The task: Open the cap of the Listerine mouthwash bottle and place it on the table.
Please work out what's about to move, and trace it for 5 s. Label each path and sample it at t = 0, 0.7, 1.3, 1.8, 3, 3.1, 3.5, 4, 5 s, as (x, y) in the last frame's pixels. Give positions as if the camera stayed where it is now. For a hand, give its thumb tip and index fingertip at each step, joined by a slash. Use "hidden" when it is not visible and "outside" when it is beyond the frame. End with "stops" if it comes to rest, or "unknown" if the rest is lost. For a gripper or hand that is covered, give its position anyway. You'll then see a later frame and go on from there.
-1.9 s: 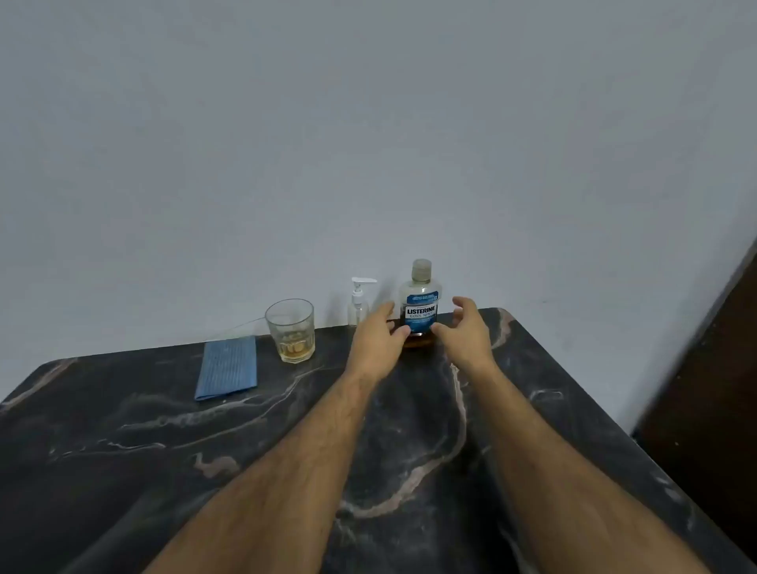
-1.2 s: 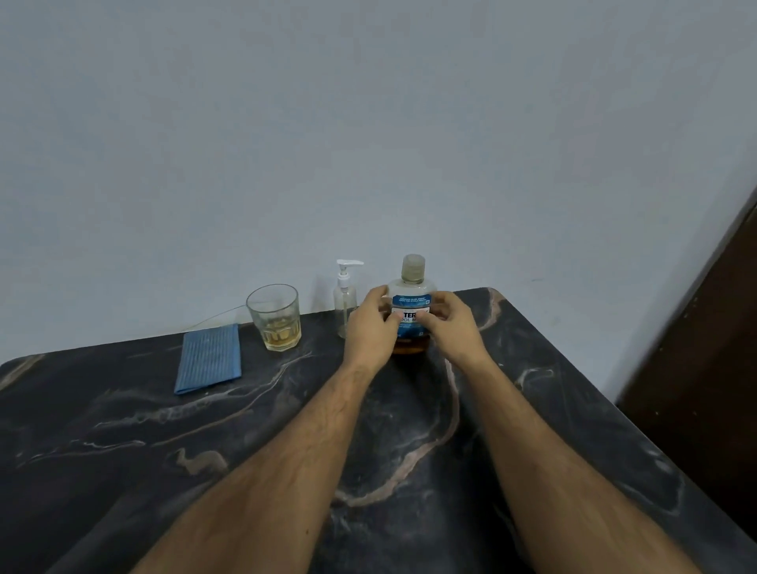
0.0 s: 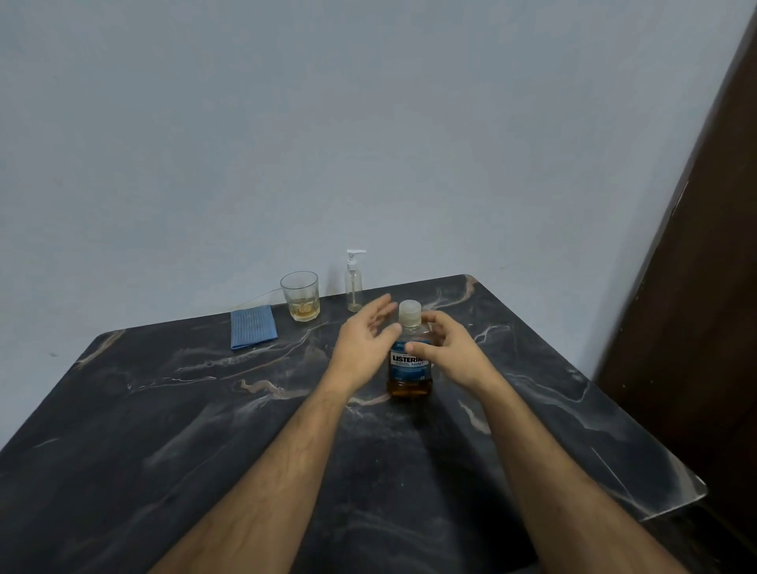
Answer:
Listerine mouthwash bottle: (409, 361) (409, 361) (410, 364) (417, 366) (405, 364) (408, 368) (406, 366) (409, 360) (425, 355)
translucent mouthwash cap: (409, 312) (409, 310) (409, 308) (408, 309) (407, 309) (405, 310) (408, 308) (407, 299) (388, 352)
left hand: (398, 329)/(386, 294) (415, 316)/(411, 296) (425, 309)/(406, 304) (423, 304)/(400, 300) (419, 318)/(409, 304) (425, 315)/(400, 307) (430, 311)/(410, 279) (422, 305)/(406, 287) (389, 357)/(393, 341)
right hand: (405, 349)/(411, 320) (403, 349)/(410, 318) (403, 348)/(409, 317) (409, 348)/(410, 316) (399, 348)/(409, 319) (402, 350)/(408, 317) (404, 348)/(411, 316) (405, 352)/(417, 316) (420, 346)/(440, 319)

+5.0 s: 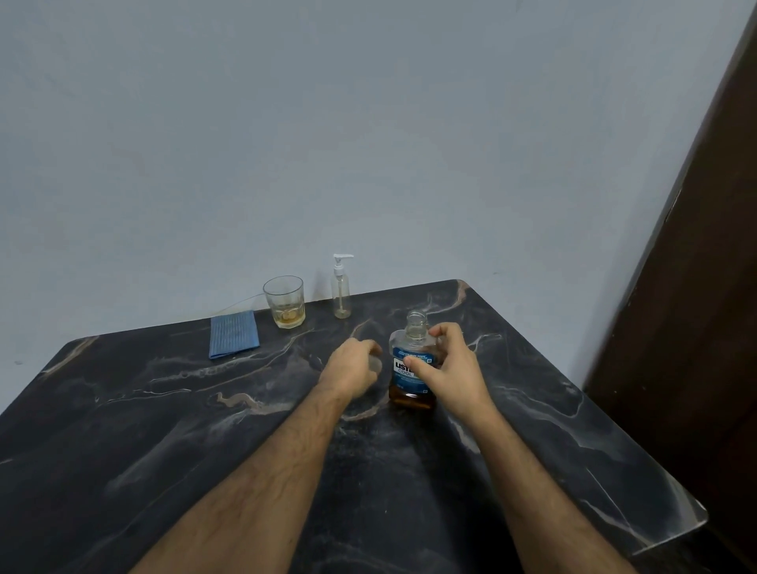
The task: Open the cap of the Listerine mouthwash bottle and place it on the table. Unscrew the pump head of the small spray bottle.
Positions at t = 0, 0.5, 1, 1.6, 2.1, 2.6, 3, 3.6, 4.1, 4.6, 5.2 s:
small clear spray bottle: (341, 296) (341, 296) (341, 296) (341, 296) (343, 290) (337, 316) (317, 394) (316, 426) (325, 425) (332, 422) (333, 419)
white pump head with tube: (339, 264) (339, 264) (339, 264) (339, 264) (339, 263) (336, 278) (310, 340) (294, 371) (305, 369) (315, 369) (265, 327)
left hand: (376, 369)/(381, 351) (389, 362)/(394, 356) (372, 376)/(368, 343) (316, 315)/(313, 303) (331, 287)/(326, 277) (328, 296)/(330, 295) (317, 346)/(329, 339) (327, 371)/(327, 357) (324, 378)/(326, 362) (318, 377)/(332, 361) (282, 326)/(276, 322)
right hand: (408, 359)/(429, 330) (408, 359)/(428, 327) (405, 357)/(438, 316) (333, 324)/(342, 305) (341, 300)/(353, 284) (322, 321)/(339, 302) (301, 404)/(311, 371) (293, 437)/(317, 400) (306, 437)/(328, 395) (314, 433)/(335, 393) (319, 436)/(338, 397)

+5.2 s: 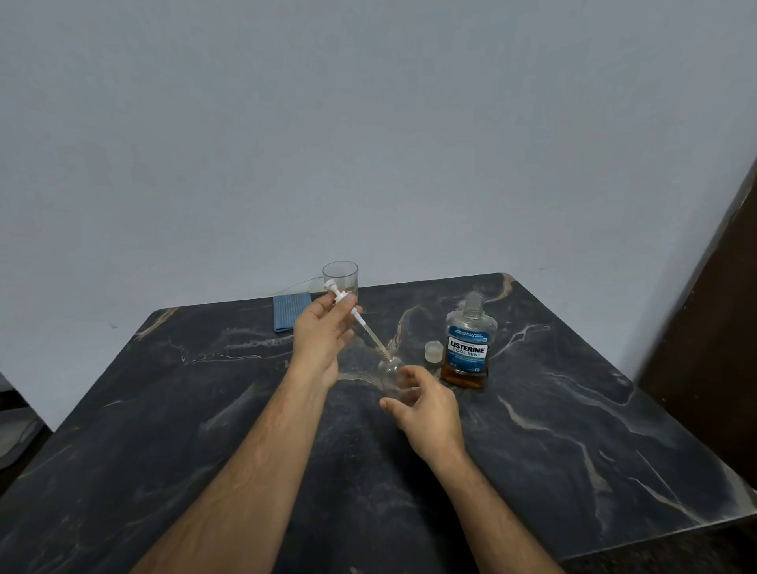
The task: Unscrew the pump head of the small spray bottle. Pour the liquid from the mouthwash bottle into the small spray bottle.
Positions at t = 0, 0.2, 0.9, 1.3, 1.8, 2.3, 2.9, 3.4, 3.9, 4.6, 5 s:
Listerine mouthwash bottle: (467, 344) (467, 344) (467, 344) (467, 344) (467, 344) (467, 344) (467, 344) (465, 344) (477, 334) (485, 329) (487, 325)
small clear spray bottle: (394, 386) (396, 385) (414, 362) (412, 367) (410, 375) (409, 369) (412, 361) (413, 364) (416, 365) (408, 360) (408, 360)
white pump head with tube: (342, 297) (333, 294) (379, 330) (383, 347) (382, 366) hidden hidden (390, 363) stops
left hand: (354, 298)/(349, 295) (344, 295)/(342, 292) (380, 338)/(372, 335) (381, 358)/(368, 355) (380, 355)/(377, 345) (420, 378)/(418, 358) (426, 365)/(414, 346) (427, 368)/(415, 345) (430, 371)/(422, 345) (421, 368)/(413, 336) (421, 367)/(413, 336)
right hand: (381, 400)/(397, 368) (382, 400)/(399, 369) (401, 377)/(420, 350) (401, 381)/(417, 351) (397, 389)/(413, 356) (400, 385)/(417, 356) (468, 344)/(514, 326) (455, 347)/(474, 322) (467, 355)/(470, 321) (474, 339)/(471, 316) (481, 336)/(473, 311)

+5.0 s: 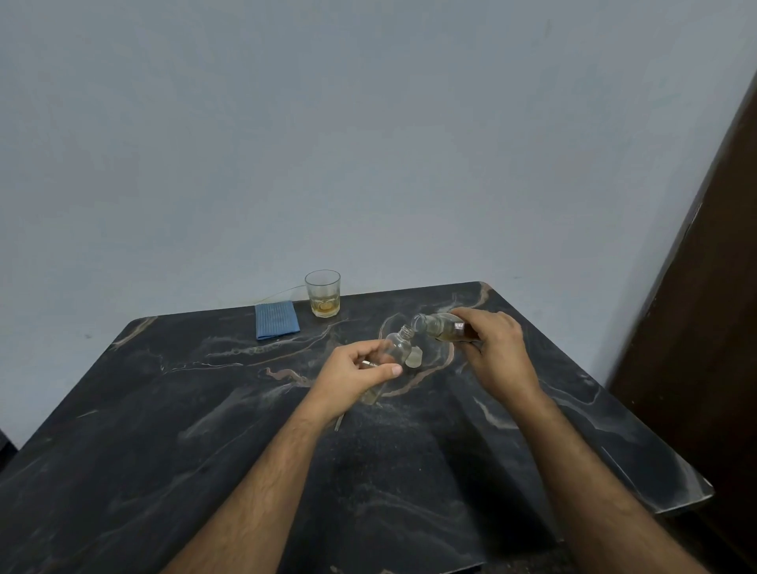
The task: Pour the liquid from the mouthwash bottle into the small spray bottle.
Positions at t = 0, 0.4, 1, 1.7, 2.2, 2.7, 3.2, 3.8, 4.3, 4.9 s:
Listerine mouthwash bottle: (461, 329) (462, 322) (464, 316) (463, 312) (463, 309) stops
right hand: (456, 340)/(448, 317) (456, 331)/(450, 313) (464, 327)/(453, 304) (466, 317)/(452, 298) (467, 316)/(452, 296) (469, 316)/(452, 296) (470, 314)/(453, 296) stops

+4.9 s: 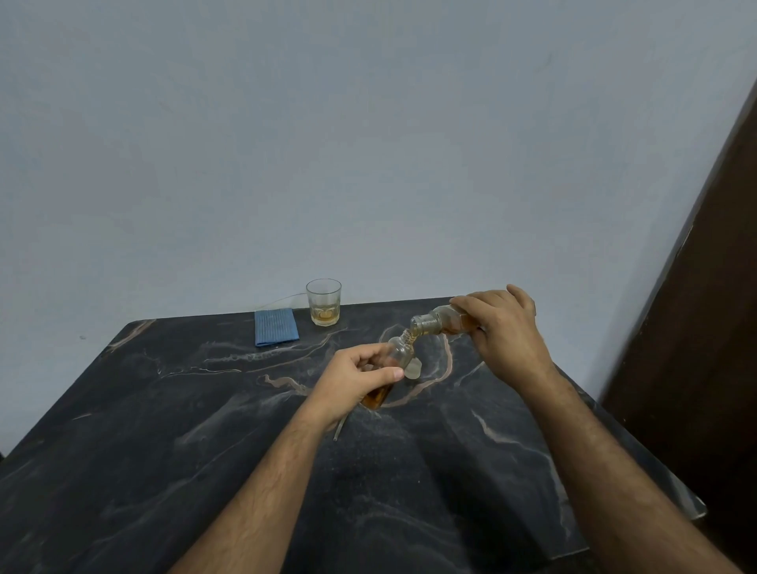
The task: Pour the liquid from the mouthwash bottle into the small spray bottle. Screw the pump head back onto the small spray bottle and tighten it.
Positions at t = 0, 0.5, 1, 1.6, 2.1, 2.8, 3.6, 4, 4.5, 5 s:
Listerine mouthwash bottle: (466, 317) (465, 323) (455, 336) (464, 367) stops
small clear spray bottle: (389, 369) (389, 368) (391, 366) (373, 369) (370, 374) (352, 382) (313, 391) (327, 397) (347, 406) (353, 403)
white pump head with tube: hidden hidden hidden hidden hidden (370, 377) (358, 379) (372, 323) (383, 283) (357, 333)
left hand: (402, 373)/(398, 344) (406, 371)/(398, 344) (402, 369)/(399, 348) (387, 370)/(374, 351) (383, 376)/(371, 356) (363, 384)/(352, 365) (324, 393)/(314, 375) (338, 398)/(327, 380) (359, 410)/(349, 386) (367, 401)/(355, 377)
right hand: (474, 324)/(455, 307) (461, 331)/(451, 309) (447, 353)/(444, 324) (456, 365)/(474, 346) (455, 367)/(472, 349) (409, 356)/(415, 363) (351, 373)/(366, 386) (368, 315)/(377, 337) (377, 282)/(380, 290) (351, 335)/(356, 341)

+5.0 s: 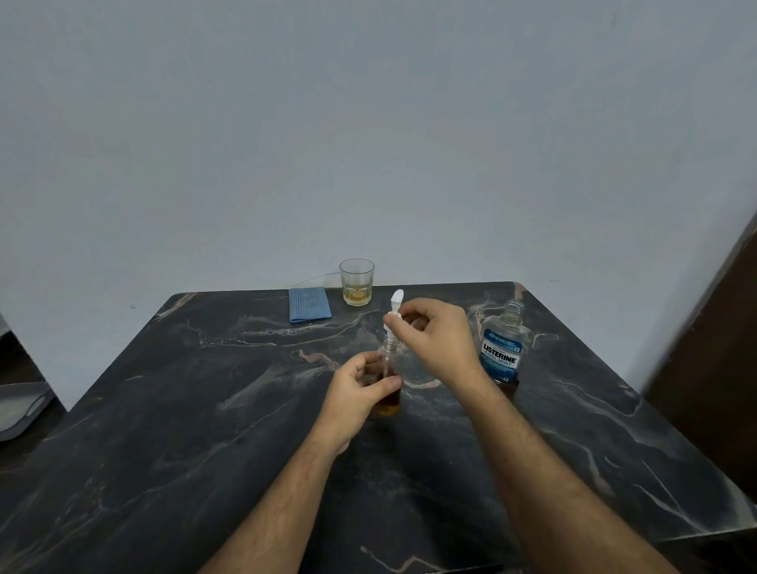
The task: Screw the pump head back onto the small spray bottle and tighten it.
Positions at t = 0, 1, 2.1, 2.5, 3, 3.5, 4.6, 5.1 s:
small clear spray bottle: (387, 381) (391, 373) (394, 371) (402, 379) (405, 390) (404, 378) (418, 379) (420, 370)
white pump head with tube: (394, 311) (398, 323) (398, 318) (411, 320) (411, 325) (413, 316) (432, 335) (430, 328)
left hand: (401, 380)/(389, 355) (404, 376)/(397, 356) (407, 372)/(399, 348) (409, 375)/(414, 355) (411, 378)/(418, 362) (409, 374)/(414, 355) (428, 379)/(419, 356) (418, 370)/(419, 343)
right hand: (388, 313)/(393, 319) (399, 335)/(389, 326) (397, 334)/(407, 295) (405, 332)/(385, 326) (399, 334)/(381, 330) (401, 322)/(388, 337) (400, 349)/(427, 341) (408, 353)/(415, 340)

